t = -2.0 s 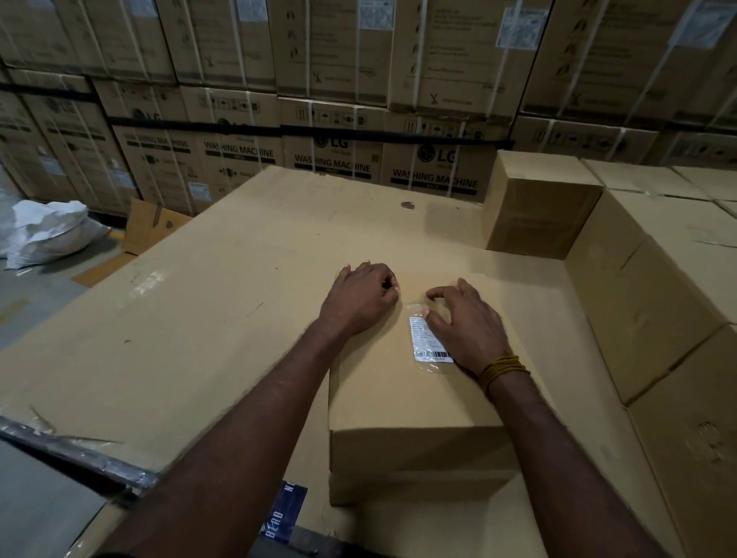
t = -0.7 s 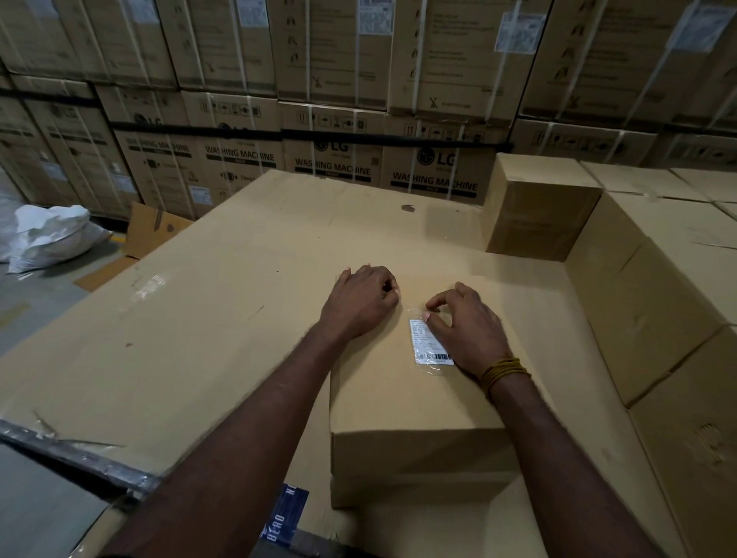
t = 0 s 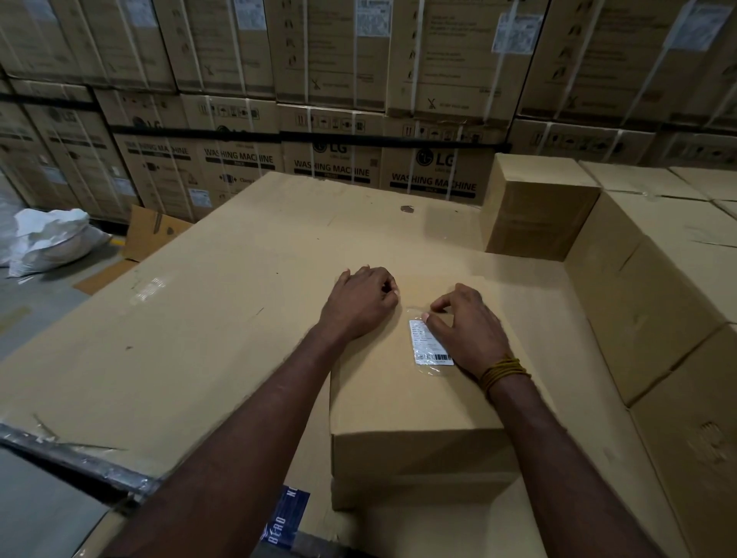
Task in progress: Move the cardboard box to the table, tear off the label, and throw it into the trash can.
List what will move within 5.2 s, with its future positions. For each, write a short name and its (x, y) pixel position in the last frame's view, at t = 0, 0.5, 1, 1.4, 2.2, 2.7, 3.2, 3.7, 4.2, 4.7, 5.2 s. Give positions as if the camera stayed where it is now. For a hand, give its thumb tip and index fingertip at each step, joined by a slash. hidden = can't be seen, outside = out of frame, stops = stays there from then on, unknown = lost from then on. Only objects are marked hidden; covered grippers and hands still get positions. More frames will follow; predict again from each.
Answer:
left hand: (391, 288)/(391, 288) (390, 290)/(393, 290) (391, 290)/(392, 291) (390, 288)/(392, 289) (390, 290)/(391, 290) (390, 289)/(392, 290) (390, 290)/(393, 292) (390, 290)/(392, 291) (391, 289)/(391, 290) (391, 291)/(392, 292) (416, 315)/(417, 300)
right hand: (425, 314)/(433, 310) (427, 315)/(422, 298) (427, 315)/(422, 304) (425, 316)/(428, 300) (426, 317)/(434, 303) (426, 316)/(428, 310) (425, 316)/(426, 308) (419, 319)/(431, 301) (428, 316)/(435, 298) (438, 309)/(436, 307) (449, 297)/(446, 299)

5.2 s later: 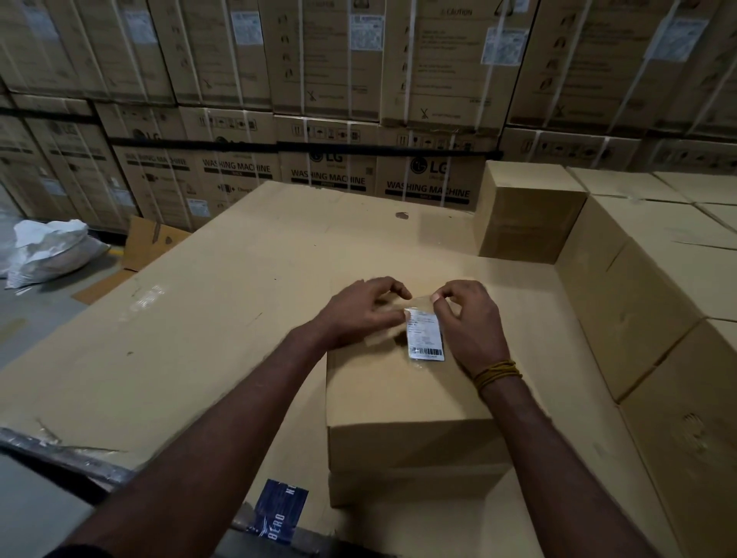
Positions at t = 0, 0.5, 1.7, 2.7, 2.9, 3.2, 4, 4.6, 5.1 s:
white barcode label with clear tape: (424, 334) (426, 329) (383, 292) (383, 294) stops
left hand: (407, 313)/(409, 299) (417, 312)/(409, 315) (378, 277)/(385, 279) (377, 276)/(379, 270) (377, 277)/(386, 276) (381, 280)/(387, 273) (376, 285)/(387, 273) stops
right hand: (439, 296)/(436, 298) (437, 306)/(447, 279) (390, 351)/(409, 313) (377, 354)/(399, 317) (375, 385)/(400, 338) (377, 351)/(400, 315) (387, 406)/(408, 351) (388, 377)/(410, 333) (385, 381)/(411, 335)

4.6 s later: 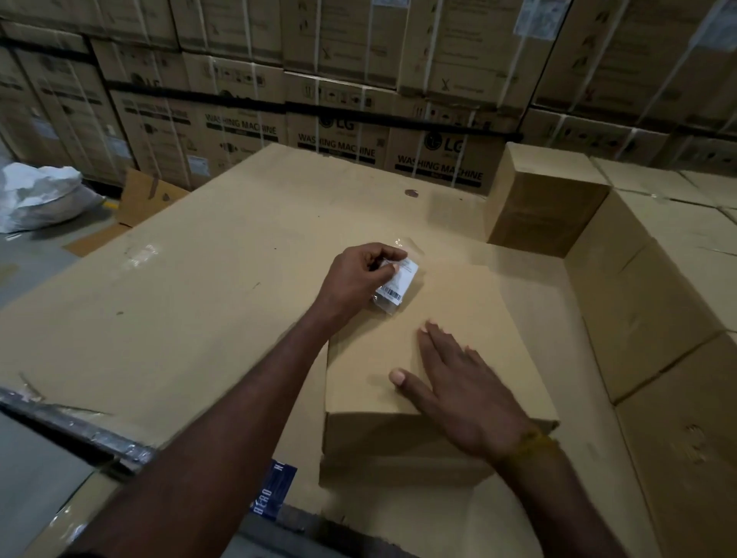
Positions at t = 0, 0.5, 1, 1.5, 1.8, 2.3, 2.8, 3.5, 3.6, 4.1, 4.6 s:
right hand: (396, 369)/(420, 323) (393, 373)/(421, 324) (399, 372)/(421, 324) (398, 379)/(420, 326) (397, 378)/(423, 326) (395, 385)/(420, 331) (400, 384)/(421, 329) (406, 366)/(407, 320) (420, 325)/(433, 292) (493, 290)/(514, 276) (441, 312)/(447, 285)

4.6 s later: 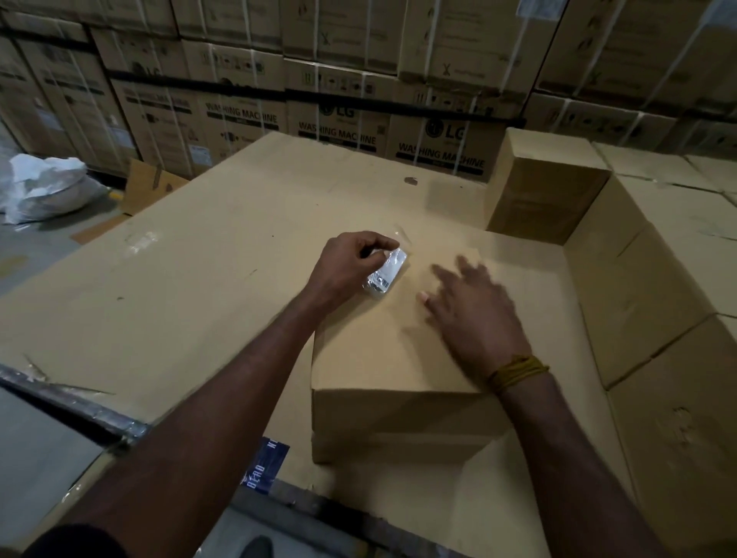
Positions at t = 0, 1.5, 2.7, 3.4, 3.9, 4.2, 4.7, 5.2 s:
plain cardboard box: (409, 349) (508, 282) (551, 223) (536, 236) stops
white barcode label with clear tape: (387, 269) (487, 249) (546, 225) outside outside outside outside outside
left hand: (379, 255)/(394, 246) (491, 225)/(501, 221) (564, 214)/(571, 205) outside outside outside outside outside
right hand: (424, 293)/(433, 267) (525, 277)/(544, 266) (598, 203)/(594, 207) outside outside outside outside outside

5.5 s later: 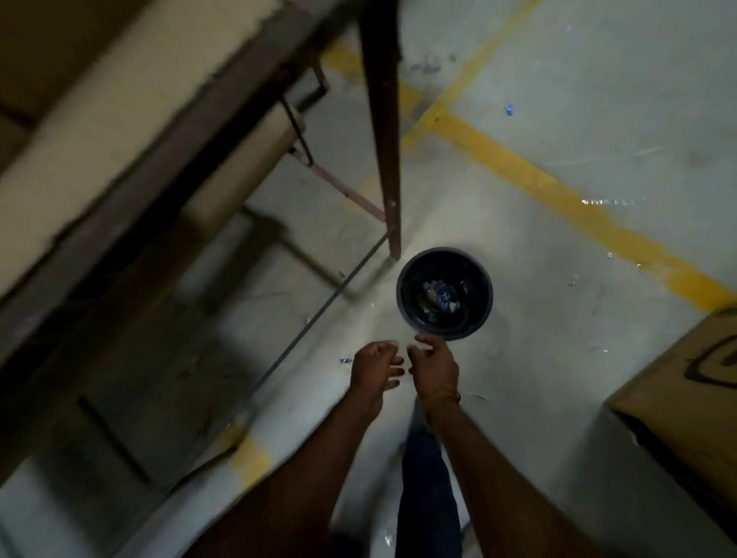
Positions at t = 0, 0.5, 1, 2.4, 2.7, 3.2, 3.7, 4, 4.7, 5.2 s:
left hand: (395, 348)/(400, 349) outside outside outside outside outside unknown
right hand: (410, 349)/(413, 342) outside outside outside outside outside unknown

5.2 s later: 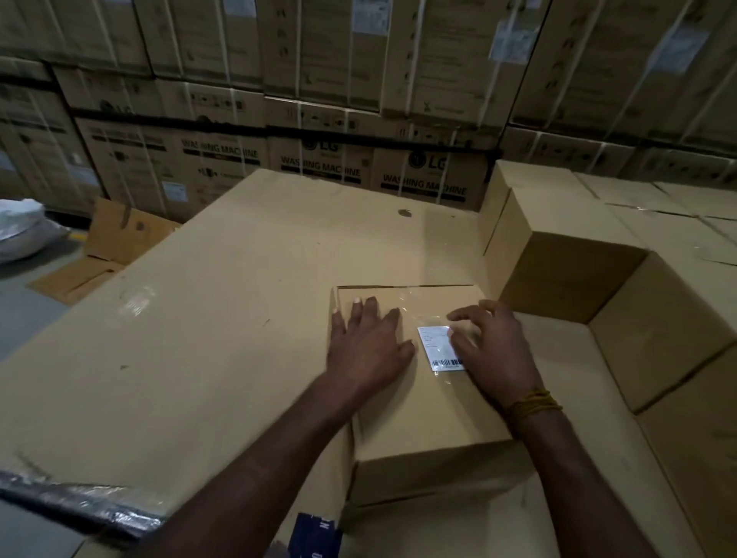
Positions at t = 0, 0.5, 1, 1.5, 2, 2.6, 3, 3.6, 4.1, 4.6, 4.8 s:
left hand: (412, 339)/(394, 302) (402, 315)/(398, 287) stops
right hand: (454, 335)/(450, 321) (435, 326)/(429, 315) (434, 325)/(428, 309) (433, 324)/(426, 309) (433, 325)/(428, 315) (432, 325)/(427, 317) (432, 324)/(424, 311) (434, 324)/(432, 314) (433, 325)/(432, 314) (434, 324)/(436, 307) (432, 325)/(435, 316)

